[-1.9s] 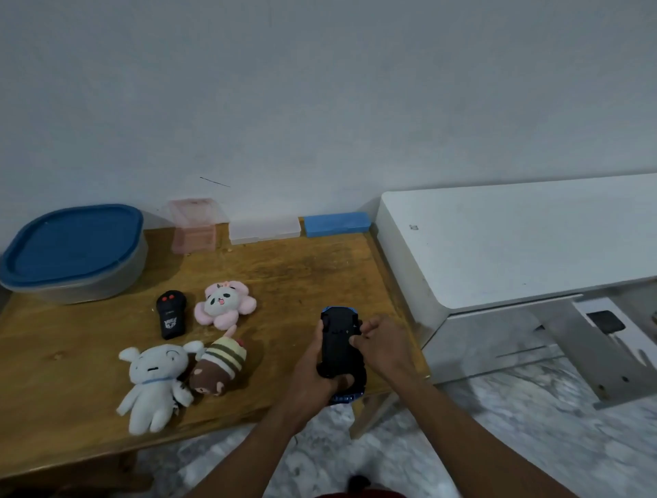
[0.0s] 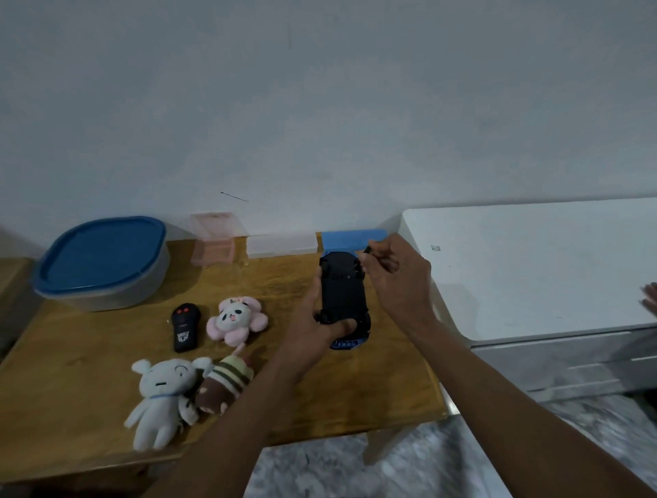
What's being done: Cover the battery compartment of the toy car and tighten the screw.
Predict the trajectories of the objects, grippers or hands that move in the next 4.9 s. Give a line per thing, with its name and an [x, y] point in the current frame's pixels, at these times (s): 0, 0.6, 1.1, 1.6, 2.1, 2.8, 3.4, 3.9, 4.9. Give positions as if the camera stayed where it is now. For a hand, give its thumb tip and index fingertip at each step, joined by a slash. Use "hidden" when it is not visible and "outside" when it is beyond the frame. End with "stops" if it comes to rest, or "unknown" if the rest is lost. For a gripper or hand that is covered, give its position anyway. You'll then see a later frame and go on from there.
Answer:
blue toy car: [344, 299] [336, 294] [336, 298] [335, 302] [336, 306] [337, 312] [335, 314] [340, 314] [343, 311]
small screwdriver: [364, 255] [354, 251] [356, 255] [357, 258] [357, 264] [355, 270] [349, 268] [348, 264] [350, 259]
left hand: [354, 323]/[324, 265] [344, 318]/[312, 260] [347, 322]/[313, 263] [344, 327]/[312, 267] [346, 333]/[314, 272] [347, 340]/[313, 279] [344, 340]/[309, 279] [353, 338]/[318, 279] [353, 333]/[321, 275]
right hand: [364, 255]/[371, 254] [354, 249]/[361, 253] [357, 251]/[366, 257] [357, 256]/[364, 261] [357, 261]/[365, 265] [354, 264]/[366, 269] [348, 262]/[357, 270] [350, 260]/[351, 261] [348, 254]/[354, 260]

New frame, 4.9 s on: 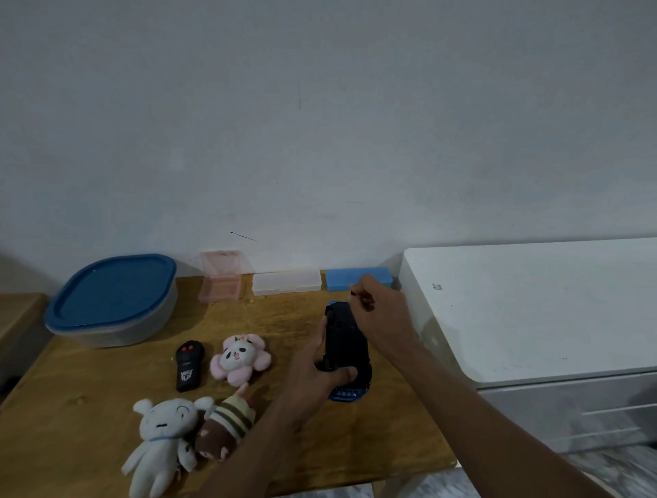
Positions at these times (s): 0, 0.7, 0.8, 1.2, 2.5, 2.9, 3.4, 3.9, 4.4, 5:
blue toy car: [347, 350] [345, 350] [343, 350] [341, 353] [363, 356] [373, 365] [360, 367] [364, 380] [334, 376] [306, 376]
small screwdriver: [353, 299] [357, 297] [357, 298] [353, 301] [370, 305] [384, 312] [376, 320] [392, 325] [376, 336] [348, 329]
left hand: [356, 373]/[325, 314] [355, 372]/[324, 316] [352, 372]/[321, 316] [351, 374]/[319, 317] [377, 377]/[340, 320] [389, 385]/[345, 330] [380, 390]/[332, 338] [386, 406]/[333, 351] [353, 397]/[347, 377] [326, 361]/[314, 366]
right hand: [351, 294]/[357, 300] [357, 296]/[361, 295] [352, 296]/[361, 297] [350, 299]/[361, 301] [367, 304]/[378, 305] [376, 309]/[394, 311] [367, 313]/[384, 313] [390, 310]/[399, 308] [374, 318]/[380, 313] [346, 314]/[352, 309]

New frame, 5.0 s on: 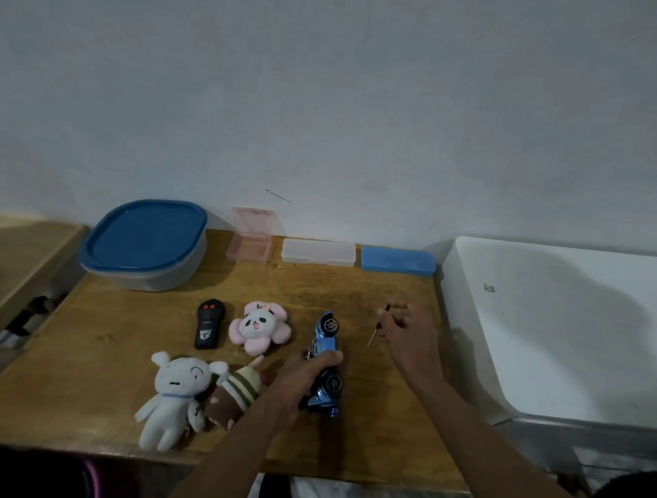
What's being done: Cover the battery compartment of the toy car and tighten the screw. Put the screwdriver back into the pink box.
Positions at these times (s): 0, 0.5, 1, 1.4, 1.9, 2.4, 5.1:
blue toy car: [324, 365] [323, 366] [325, 367] [324, 379] stops
small screwdriver: [379, 324] [395, 350] [410, 364] [367, 334] [247, 292] [217, 267] [244, 245]
left hand: [350, 358]/[335, 354] [349, 378]/[300, 357] [355, 373]/[301, 350] [304, 349]/[288, 315] [190, 300]/[192, 277] [171, 258]/[173, 245] unknown
right hand: [380, 308]/[387, 303] [397, 332]/[402, 327] [407, 347]/[407, 334] [367, 335]/[361, 333] [247, 293]/[250, 291] [229, 267]/[229, 272] [259, 249]/[262, 236]

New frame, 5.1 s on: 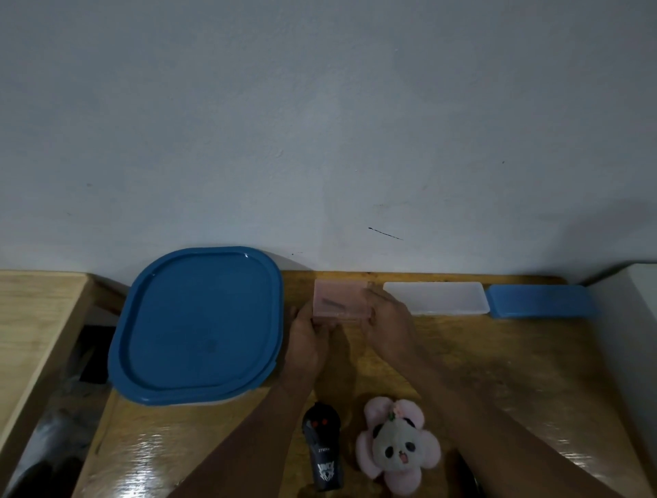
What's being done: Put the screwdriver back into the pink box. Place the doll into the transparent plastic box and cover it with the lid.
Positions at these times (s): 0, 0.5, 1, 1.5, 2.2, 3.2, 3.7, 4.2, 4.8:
blue plastic lid: [198, 324] [198, 324] [198, 324] [198, 324] [195, 325] [197, 323] [161, 438] outside outside
right hand: [361, 313]/[359, 289] [365, 314]/[360, 293] [348, 318]/[347, 316] [342, 322]/[341, 317] [247, 338]/[268, 325] [255, 314]/[259, 328] [224, 454]/[259, 407] outside outside

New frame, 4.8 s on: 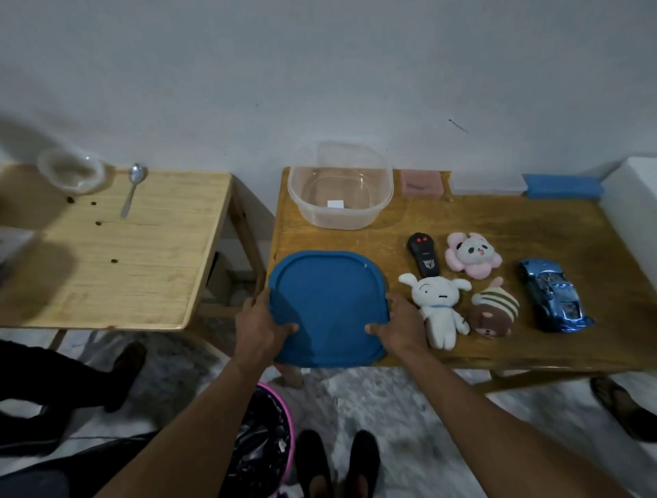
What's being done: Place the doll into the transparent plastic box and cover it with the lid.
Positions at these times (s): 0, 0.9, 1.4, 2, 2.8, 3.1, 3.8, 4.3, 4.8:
blue plastic lid: [327, 308] [324, 306] [327, 294] stops
black remote control: [423, 254] [423, 254] [423, 254] [423, 254] [420, 237] [420, 237] [381, 186] [315, 172] [325, 164]
pink flower plush doll: [472, 254] [472, 254] [472, 254] [472, 254] [466, 250] [465, 251] [434, 198] [358, 179] [357, 175]
left hand: [298, 324]/[267, 288] [295, 323]/[267, 288] [329, 279]/[315, 257] [446, 251]/[435, 233] [442, 254]/[427, 232] [436, 252]/[427, 233] [391, 205]/[383, 170] [326, 185]/[318, 154] [334, 173]/[327, 149]
right hand: [364, 326]/[384, 296] [363, 321]/[382, 295] [400, 283]/[405, 271] [487, 260]/[478, 258] [467, 262]/[459, 235] [470, 260]/[460, 235] [438, 205]/[432, 178] [364, 190]/[356, 163] [360, 179]/[353, 156]

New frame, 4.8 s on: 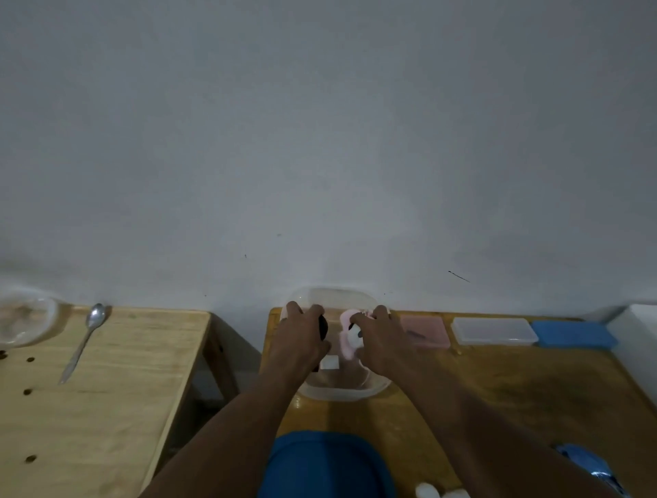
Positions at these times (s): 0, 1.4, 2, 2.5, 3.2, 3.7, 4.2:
black remote control: [319, 329] hidden [306, 331] stops
white dog plush doll: [439, 492] [439, 492] [439, 492] [439, 492] outside outside [340, 356]
brown striped plush doll: outside outside outside outside outside outside [423, 367]
left hand: [330, 342]/[321, 311] [332, 330]/[326, 313] [410, 373]/[397, 345] outside/[481, 477] outside/[478, 492] outside/[469, 469] [368, 379]/[350, 322]
right hand: [360, 349]/[350, 318] [357, 340]/[357, 315] [439, 389]/[441, 360] outside/[535, 486] outside outside/[522, 484] [423, 378]/[423, 345]

